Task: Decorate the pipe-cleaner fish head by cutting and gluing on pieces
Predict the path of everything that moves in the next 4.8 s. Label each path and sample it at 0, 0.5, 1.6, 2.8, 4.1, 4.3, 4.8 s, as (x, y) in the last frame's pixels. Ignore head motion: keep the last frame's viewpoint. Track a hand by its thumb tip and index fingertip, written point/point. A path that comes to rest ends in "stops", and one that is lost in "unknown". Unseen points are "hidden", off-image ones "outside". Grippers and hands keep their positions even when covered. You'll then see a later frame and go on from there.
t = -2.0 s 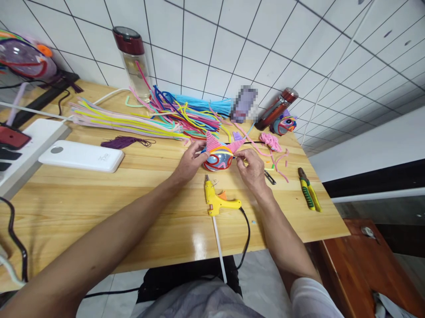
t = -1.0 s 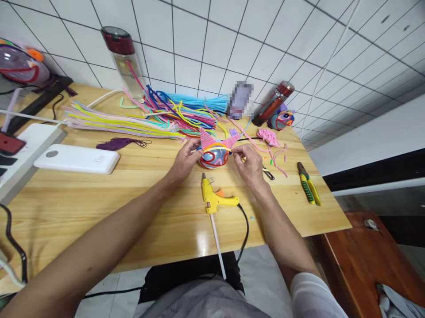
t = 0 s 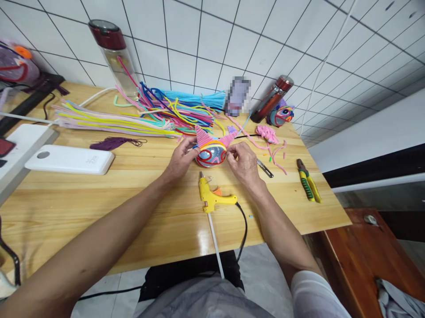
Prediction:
green and yellow pliers: (307, 181) (307, 181) (307, 181) (305, 178) (285, 198) (280, 198) (271, 195)
long yellow pipe cleaner: (226, 148) (225, 148) (248, 175) (296, 177) (344, 131) (328, 142) (320, 171)
left hand: (202, 149)/(203, 141) (202, 149)/(203, 142) (238, 176)/(237, 174) (246, 168)/(247, 172) (266, 169)/(259, 174) (265, 167)/(259, 175) (262, 174)/(262, 178)
right hand: (230, 153)/(226, 155) (230, 153)/(227, 155) (245, 172)/(241, 176) (300, 184)/(312, 184) (273, 216)/(264, 208) (271, 219)/(259, 208) (260, 211)/(252, 201)

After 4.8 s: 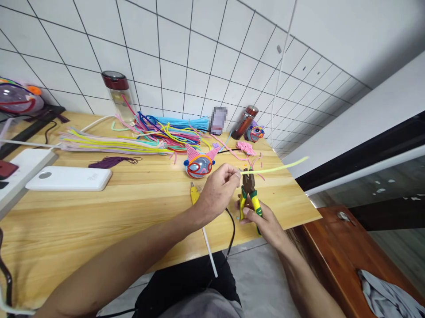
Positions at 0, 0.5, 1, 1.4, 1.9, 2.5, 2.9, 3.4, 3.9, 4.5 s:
green and yellow pliers: (250, 194) (252, 194) (252, 192) (252, 193) (251, 192) (250, 192) (251, 192) (252, 192) (265, 196) (283, 190)
long yellow pipe cleaner: (274, 169) (268, 167) (265, 169) (277, 176) (268, 174) (269, 176) (278, 176) (276, 174) (258, 169) (265, 172)
left hand: (238, 176)/(239, 178) (241, 176)/(241, 179) (241, 186)/(243, 184) (239, 189)/(243, 187) (239, 189)/(243, 185) (238, 189)/(243, 186) (238, 190)/(243, 187) (240, 189)/(244, 189) (236, 182)/(237, 183) (237, 183)/(237, 185)
right hand: (242, 207)/(237, 202) (245, 203)/(242, 194) (246, 203)/(245, 204) (246, 204)/(245, 205) (245, 203)/(243, 204) (245, 204)/(244, 204) (246, 203)/(247, 204) (243, 197)/(244, 197) (263, 205)/(261, 196) (280, 187)/(291, 189)

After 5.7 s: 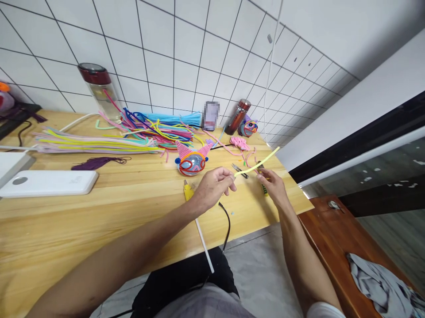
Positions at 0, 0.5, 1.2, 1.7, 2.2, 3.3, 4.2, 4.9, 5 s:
long yellow pipe cleaner: (258, 164) (268, 213) (263, 158) (260, 162) stops
short yellow pipe-cleaner piece: hidden hidden (237, 189) (228, 184) (239, 179) (234, 175) (240, 170) (239, 174) (240, 174)
left hand: (235, 178)/(233, 180) (232, 178)/(230, 180) (238, 191)/(235, 192) (236, 181)/(231, 182) (237, 184)/(235, 184) (233, 184)/(234, 184) (237, 183)/(234, 185) (238, 173)/(235, 183) (239, 173)/(235, 184)
right hand: (259, 175)/(258, 171) (235, 183)/(235, 184) (256, 165)/(254, 170) (246, 175)/(243, 171) (243, 172)/(241, 177) (235, 172)/(236, 178) (244, 161)/(240, 166) (248, 173)/(248, 180) (248, 173)/(247, 178)

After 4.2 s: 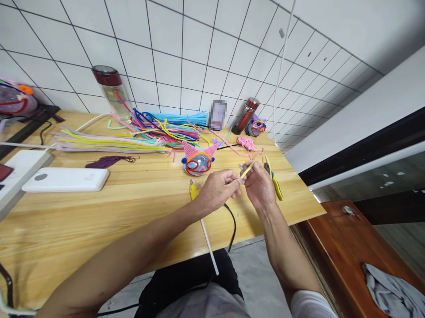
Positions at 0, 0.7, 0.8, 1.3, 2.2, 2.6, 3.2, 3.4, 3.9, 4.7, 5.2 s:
pipe-cleaner fish head with pink fins: (199, 162) (199, 162) (199, 162) (199, 162) (199, 162) (199, 162) (199, 162) (197, 160) (199, 162) (189, 157) (185, 155)
yellow hot glue gun: (195, 193) (195, 193) (195, 193) (195, 193) (195, 193) (195, 193) (195, 193) (195, 193) (195, 193) (198, 201) (208, 193)
short yellow pipe-cleaner piece: (246, 171) (246, 175) (247, 176) (236, 176) (250, 188) (236, 182) (225, 177) stops
left hand: (244, 185)/(241, 187) (245, 174)/(241, 184) (246, 175)/(242, 186) (244, 176)/(239, 184) (247, 186)/(245, 196) (227, 161)/(226, 159) (189, 160)/(176, 145) (201, 170)/(184, 146) (204, 172)/(188, 148) (199, 166)/(182, 150) (196, 164)/(179, 149)
right hand: (251, 162)/(247, 167) (255, 175)/(255, 182) (256, 174)/(254, 180) (245, 175)/(242, 178) (255, 187)/(254, 191) (241, 184)/(238, 186) (259, 177)/(256, 176) (251, 178)/(249, 177) (243, 180)/(241, 179) (215, 202)/(210, 190) (218, 201)/(210, 190)

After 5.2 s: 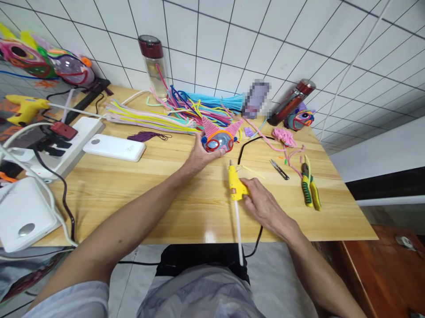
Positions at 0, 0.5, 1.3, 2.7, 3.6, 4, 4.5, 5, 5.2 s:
yellow hot glue gun: (236, 185) (239, 179) (247, 168) stops
left hand: (226, 151)/(210, 133) (232, 162)/(218, 137) (228, 160)/(220, 137) stops

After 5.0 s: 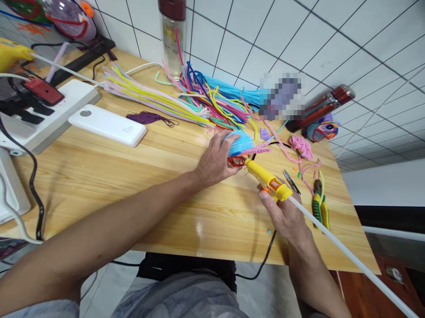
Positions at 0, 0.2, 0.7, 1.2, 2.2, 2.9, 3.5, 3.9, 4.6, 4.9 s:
yellow hot glue gun: (269, 180) (270, 180) (277, 180) (294, 176) (293, 175) (292, 176) (293, 176) (291, 174) (291, 178) (289, 178)
left hand: (240, 164)/(239, 136) (240, 164)/(239, 136) (240, 163)/(238, 134) (246, 163)/(230, 132) (246, 163)/(231, 133) (246, 163)/(231, 133) (246, 162)/(231, 133) (244, 162)/(226, 126) (243, 169)/(230, 136) (243, 168)/(232, 137)
right hand: (260, 190)/(258, 192) (262, 191)/(258, 192) (267, 190)/(264, 190) (285, 185)/(275, 184) (287, 184)/(275, 186) (285, 184)/(275, 188) (286, 184)/(277, 188) (287, 183)/(277, 187) (284, 187)/(273, 190) (281, 188)/(272, 192)

